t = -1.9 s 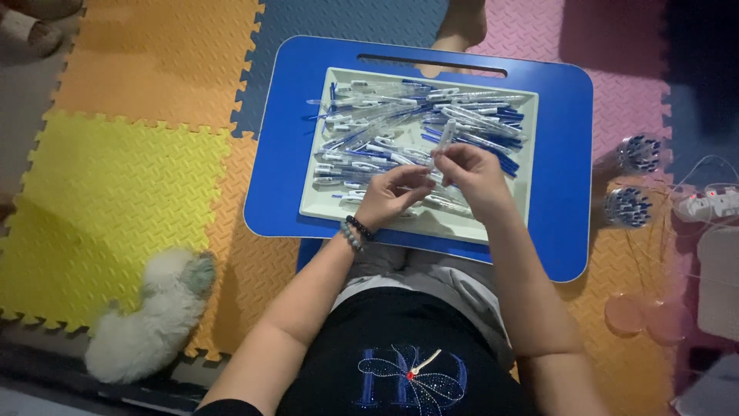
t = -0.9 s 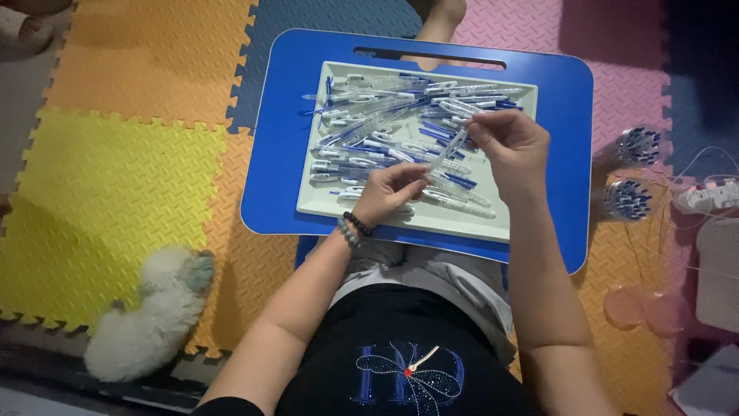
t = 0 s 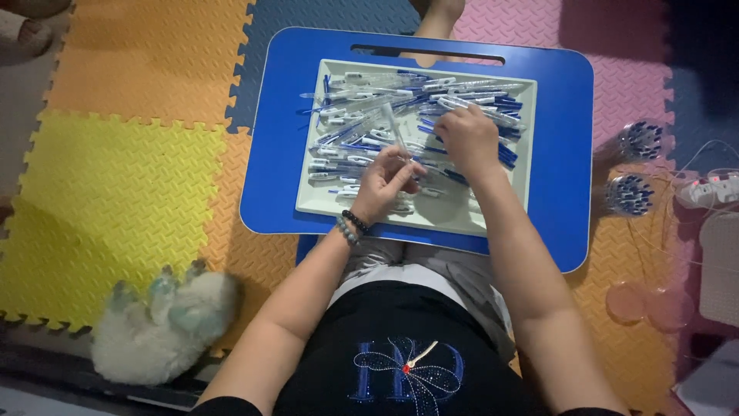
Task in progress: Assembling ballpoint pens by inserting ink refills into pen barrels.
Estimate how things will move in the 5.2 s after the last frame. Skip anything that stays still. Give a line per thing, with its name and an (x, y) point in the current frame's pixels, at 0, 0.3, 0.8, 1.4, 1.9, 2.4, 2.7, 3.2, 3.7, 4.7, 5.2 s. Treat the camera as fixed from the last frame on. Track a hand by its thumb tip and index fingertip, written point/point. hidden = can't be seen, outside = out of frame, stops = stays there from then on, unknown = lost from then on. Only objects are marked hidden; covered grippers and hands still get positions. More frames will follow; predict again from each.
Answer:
clear pen barrel with white clip: (397, 133) (417, 137) (432, 139) (436, 143) (432, 141) (423, 133) (423, 133) (429, 134) (438, 145) (433, 144) (432, 139)
thin blue ink refill: hidden (432, 133) (482, 81) (483, 81) (518, 81) (437, 147) (481, 147) (460, 143) (495, 95) (436, 140) hidden
left hand: (410, 166)/(409, 156) (418, 172)/(417, 162) (422, 178)/(428, 160) (423, 179)/(429, 165) (420, 179)/(419, 166) (418, 170)/(413, 159) (417, 171)/(413, 160) (419, 169)/(418, 158) (417, 176)/(426, 163) (415, 171)/(425, 162) (414, 171)/(425, 159)
right hand: (442, 130)/(441, 126) (435, 130)/(441, 134) (484, 70)/(513, 42) (491, 69)/(516, 40) (519, 78)/(547, 57) (448, 132)/(459, 116) (487, 126)/(492, 108) (453, 149)/(456, 131) (526, 69)/(552, 56) (449, 122)/(451, 116) (447, 143)/(453, 144)

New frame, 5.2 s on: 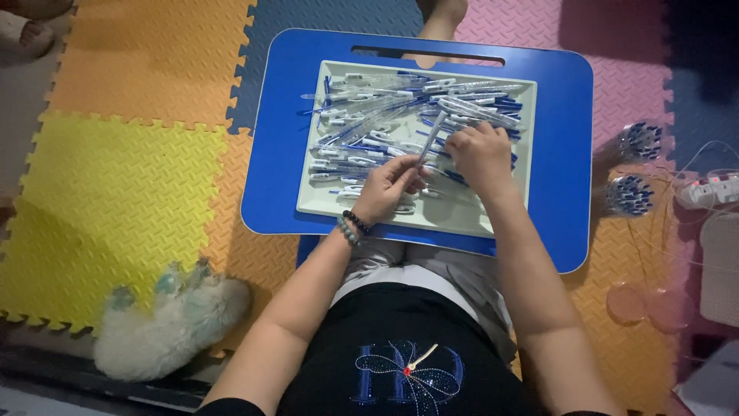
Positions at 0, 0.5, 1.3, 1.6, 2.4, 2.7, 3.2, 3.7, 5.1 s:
blue pen plunger: (457, 148) (470, 120) (474, 95) (465, 100) (455, 108) (454, 109) (453, 110) (455, 111) hidden
right hand: (447, 143)/(452, 143) (474, 123)/(477, 90) (481, 91)/(491, 73) (468, 99)/(478, 82) (462, 104)/(464, 84) (460, 104)/(460, 86) (458, 105)/(463, 85) (458, 104)/(464, 90) (454, 109)/(456, 99)

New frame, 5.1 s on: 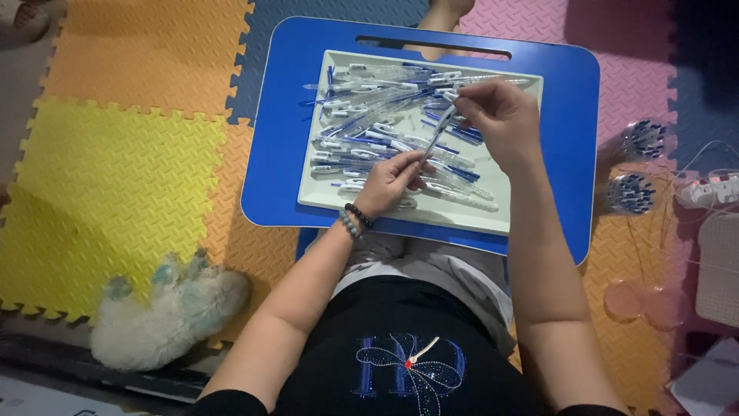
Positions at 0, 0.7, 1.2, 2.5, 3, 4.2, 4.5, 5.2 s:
clear pen barrel with white clip: (439, 132) (439, 131) (441, 132) (442, 131) (442, 131) (639, 142) (681, 192) hidden
right hand: (459, 103)/(462, 93) (460, 109)/(454, 101) (465, 104)/(458, 100) (464, 104)/(468, 94) (463, 110)/(461, 90) (683, 127)/(712, 124) (718, 178)/(728, 174) (539, 130)/(543, 131)

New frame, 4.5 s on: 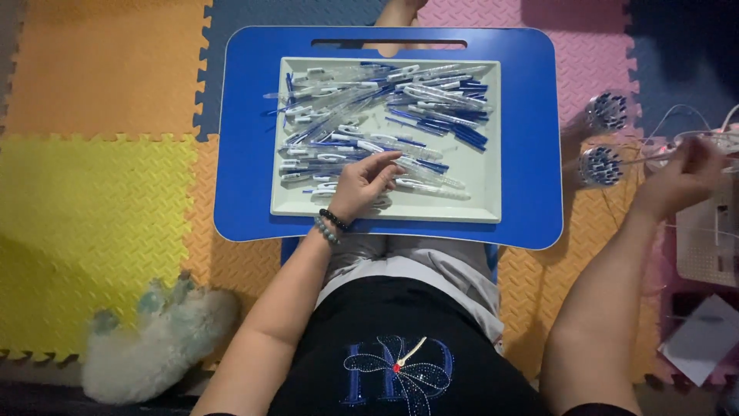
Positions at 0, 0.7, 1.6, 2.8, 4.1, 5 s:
clear pen barrel with white clip: hidden hidden hidden (410, 108) (397, 119) (396, 134)
left hand: (394, 172)/(399, 152) (396, 169)/(402, 152) (394, 166)/(400, 149) (393, 162)/(398, 142) (385, 133)/(393, 119) (386, 140)/(396, 126)
right hand: (686, 141)/(694, 136) (508, 112)/(512, 112) (444, 133)/(444, 136) (411, 133)/(422, 124) (417, 87)/(420, 76) (406, 115)/(408, 109)

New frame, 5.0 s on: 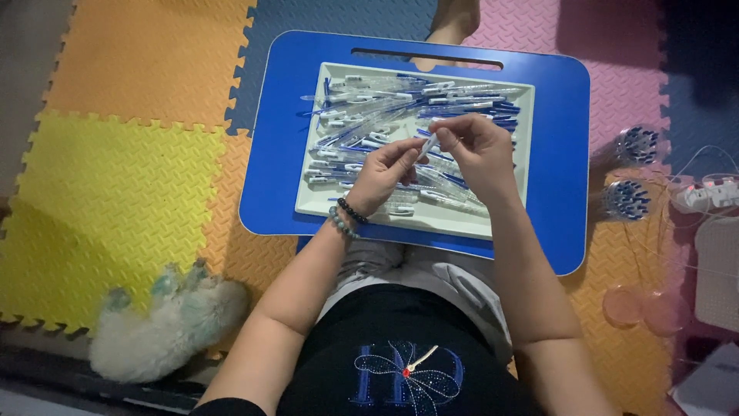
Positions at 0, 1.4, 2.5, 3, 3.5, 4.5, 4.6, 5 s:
clear pen barrel with white clip: (425, 148) (438, 131) (403, 148) (400, 143) (402, 145) (420, 152) stops
thin blue ink refill: hidden hidden hidden hidden (439, 148) (469, 93) stops
left hand: (414, 153)/(425, 141) (422, 146)/(434, 124) (400, 172)/(404, 152) (397, 169)/(403, 152) (399, 170)/(404, 153) (410, 178)/(415, 160) stops
right hand: (438, 131)/(440, 125) (476, 106)/(472, 99) (470, 172)/(469, 166) (436, 146)/(442, 144) (443, 152)/(448, 148) (470, 96)/(497, 55) (467, 97)/(504, 51) (475, 94)/(510, 55)

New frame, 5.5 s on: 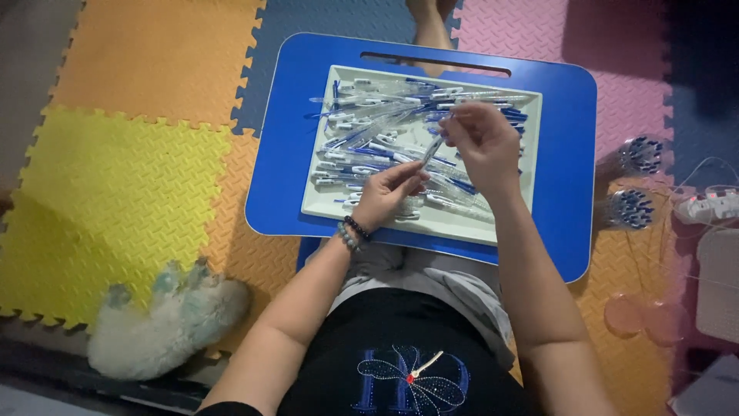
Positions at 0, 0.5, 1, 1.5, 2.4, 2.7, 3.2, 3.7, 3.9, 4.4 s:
clear pen barrel with white clip: (430, 154) (422, 151) (407, 146) (411, 149) (410, 147) (404, 144) (411, 145) (429, 155) stops
blue pen plunger: hidden hidden hidden (467, 168) (424, 174) (420, 169) (426, 167) (454, 122) (453, 126) (447, 128)
left hand: (418, 179)/(424, 161) (416, 178)/(419, 158) (407, 172)/(407, 157) (410, 174)/(410, 158) (414, 177)/(408, 157) (410, 172)/(404, 154) (412, 175)/(407, 156) (417, 182)/(422, 164) stops
right hand: (449, 125)/(453, 109) (444, 131)/(443, 122) (482, 153)/(481, 148) (466, 162)/(470, 159) (424, 179)/(425, 164) (424, 163)/(428, 149) (431, 156)/(431, 146) (466, 103)/(476, 100) (464, 107)/(472, 101) (456, 118)/(454, 106)

